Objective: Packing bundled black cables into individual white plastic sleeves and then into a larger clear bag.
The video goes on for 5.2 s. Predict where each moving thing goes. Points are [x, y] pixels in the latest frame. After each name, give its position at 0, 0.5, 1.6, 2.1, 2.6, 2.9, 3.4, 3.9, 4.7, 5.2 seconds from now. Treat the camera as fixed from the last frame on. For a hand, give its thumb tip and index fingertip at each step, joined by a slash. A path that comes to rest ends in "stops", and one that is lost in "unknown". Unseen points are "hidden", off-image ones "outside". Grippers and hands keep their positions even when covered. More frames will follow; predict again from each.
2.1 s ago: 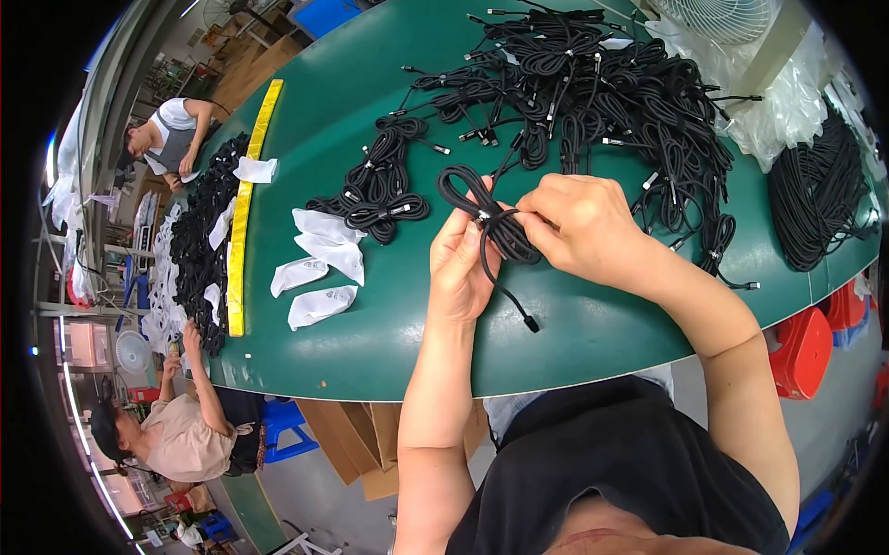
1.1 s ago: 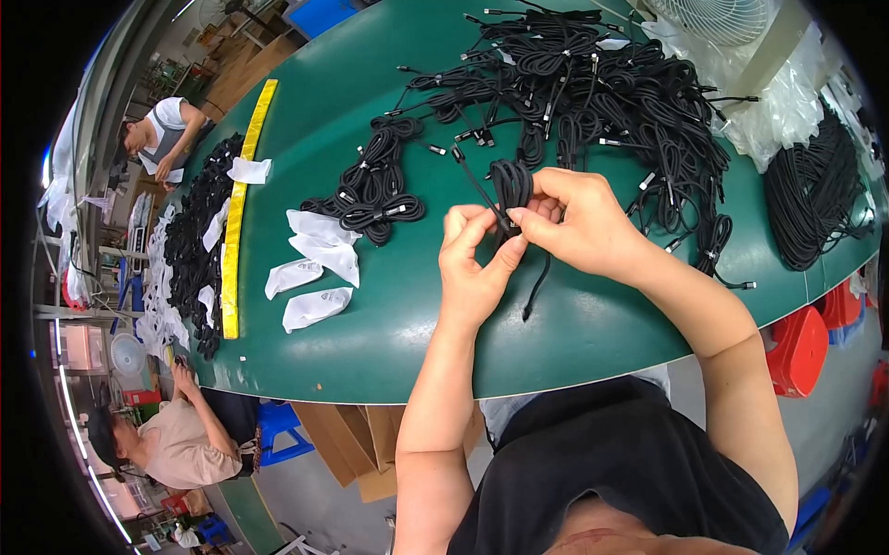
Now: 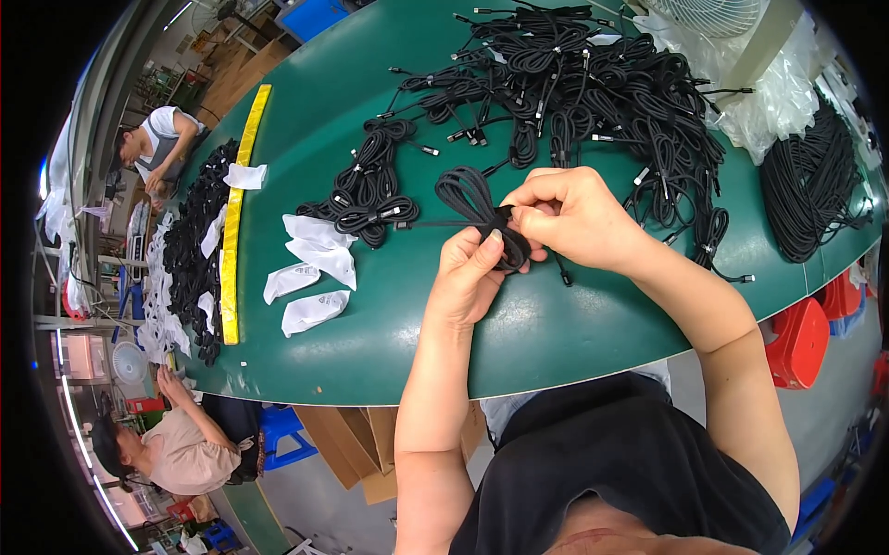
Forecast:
bundled black cable: [486, 219] [512, 241] [504, 234] [483, 218] [494, 217] [489, 218] [466, 220] [488, 222] [526, 239] [529, 245]
left hand: [498, 234]/[522, 223] [509, 269]/[534, 275] [521, 234]/[523, 238] [494, 227]/[515, 222] [509, 227]/[523, 222] [496, 227]/[516, 222] [458, 232]/[487, 228] [494, 231]/[517, 233] [520, 253]/[552, 246] [536, 259]/[550, 262]
right hand: [520, 218]/[506, 219] [510, 220]/[503, 218] [508, 229]/[505, 211] [510, 214]/[518, 217] [515, 221]/[524, 217] [515, 226]/[521, 229] [528, 204]/[522, 189] [507, 196]/[514, 201] [512, 173]/[485, 174] [512, 203]/[484, 179]

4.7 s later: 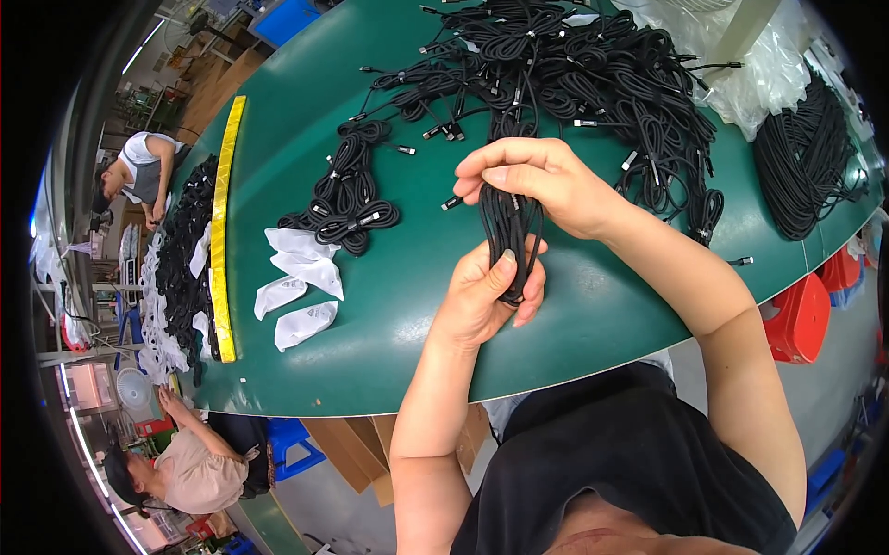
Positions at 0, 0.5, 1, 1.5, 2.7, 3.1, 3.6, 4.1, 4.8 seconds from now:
bundled black cable: [510, 239] [514, 244] [527, 254] [461, 235] [464, 213] [435, 216] [442, 217] [494, 236] [485, 288]
left hand: [504, 255]/[539, 243] [521, 259]/[538, 260] [539, 251]/[553, 266] [461, 260]/[490, 271] [483, 219]/[485, 237] [454, 212]/[462, 233] [458, 221]/[471, 234] [522, 260]/[509, 263] [508, 287]/[508, 272]
right hand: [490, 171]/[462, 174] [493, 201]/[461, 178] [477, 188]/[462, 180] [484, 216]/[470, 218] [520, 208]/[515, 202] [530, 181]/[507, 178] [531, 199]/[508, 181] [485, 163]/[509, 194] [525, 337]/[503, 330]

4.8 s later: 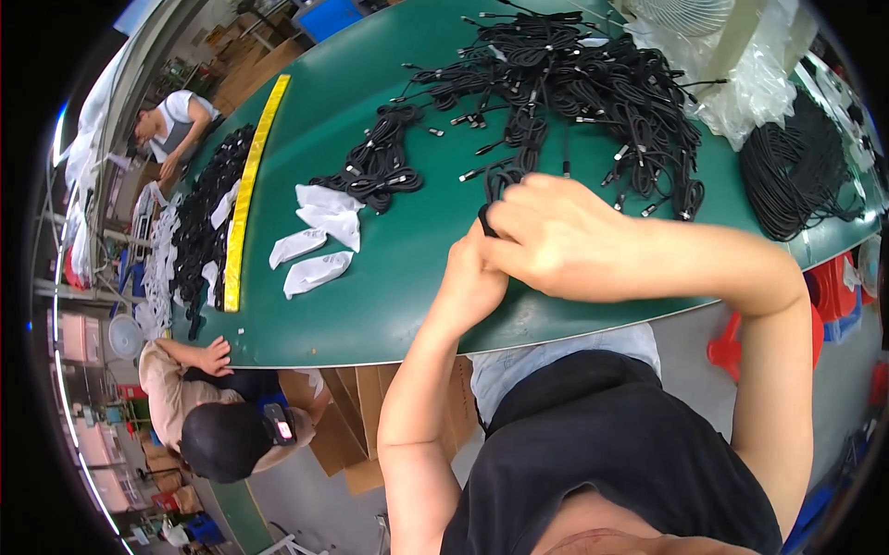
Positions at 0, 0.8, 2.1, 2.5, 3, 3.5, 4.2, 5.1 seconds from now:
bundled black cable: [489, 225] [506, 270] [516, 248] [510, 249] [521, 274] [524, 288] [520, 251] [507, 218]
left hand: [508, 235]/[509, 223] [504, 290]/[517, 311] [527, 271]/[510, 245] [525, 265]/[509, 256] [527, 287]/[539, 285] [533, 308]/[534, 313] [527, 274]/[514, 256] [458, 226]/[466, 209]
right hand: [519, 261]/[501, 248] [543, 266]/[544, 263] [531, 256]/[538, 253] [524, 277]/[537, 270] [533, 280]/[539, 278] [532, 286]/[557, 282] [549, 245]/[525, 205] [537, 195]/[525, 196]

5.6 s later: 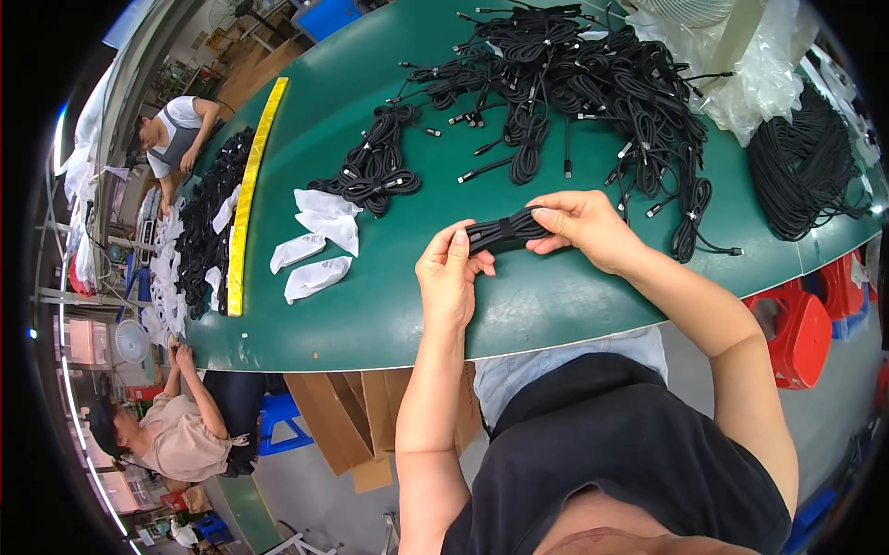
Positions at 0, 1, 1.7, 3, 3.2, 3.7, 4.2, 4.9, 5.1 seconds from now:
bundled black cable: [506, 230] [322, 189] stops
bundled black cable: [526, 157] [492, 170] [491, 193] [479, 177] [472, 175] [484, 180] [475, 182] [485, 184] [487, 185]
left hand: [460, 232]/[474, 223] [489, 190]/[482, 168] [477, 205]/[482, 187] [469, 185]/[484, 174] [467, 186]/[481, 173] [486, 190]/[497, 180] [482, 216]/[479, 179] [494, 218]/[497, 188] [499, 217]/[496, 185]
right hand: [537, 212]/[523, 211] [529, 193]/[513, 168] [523, 211]/[513, 148] [512, 201]/[513, 186] [523, 203]/[530, 194] [518, 207]/[533, 202] [526, 215]/[530, 203] [524, 219]/[520, 203] [519, 217]/[520, 203]

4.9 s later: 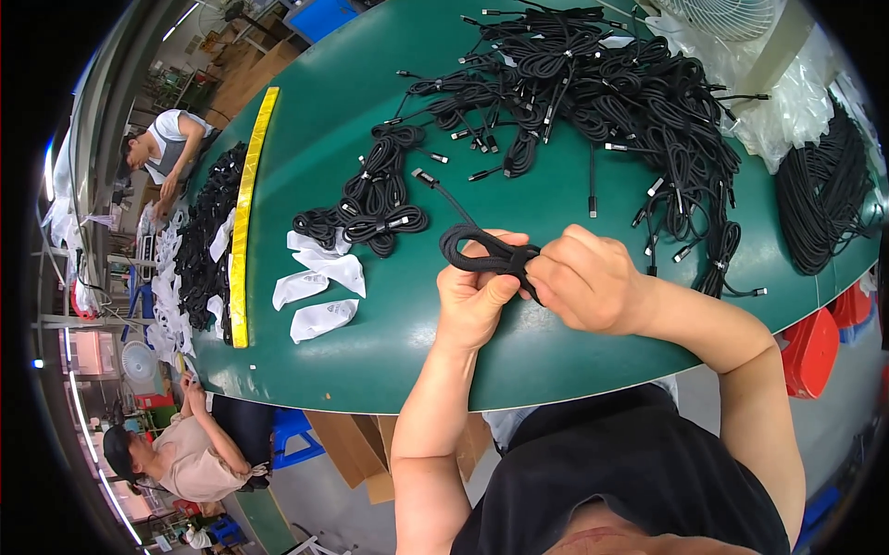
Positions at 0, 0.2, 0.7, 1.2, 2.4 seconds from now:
left hand: [513, 284]/[515, 242] [519, 283]/[513, 239] [524, 276]/[520, 239] [524, 269]/[523, 234] [496, 241]/[539, 231]
right hand: [544, 277]/[543, 266] [540, 276]/[543, 267] [543, 272]/[546, 263] [546, 263]/[546, 255] [547, 223]/[534, 177]

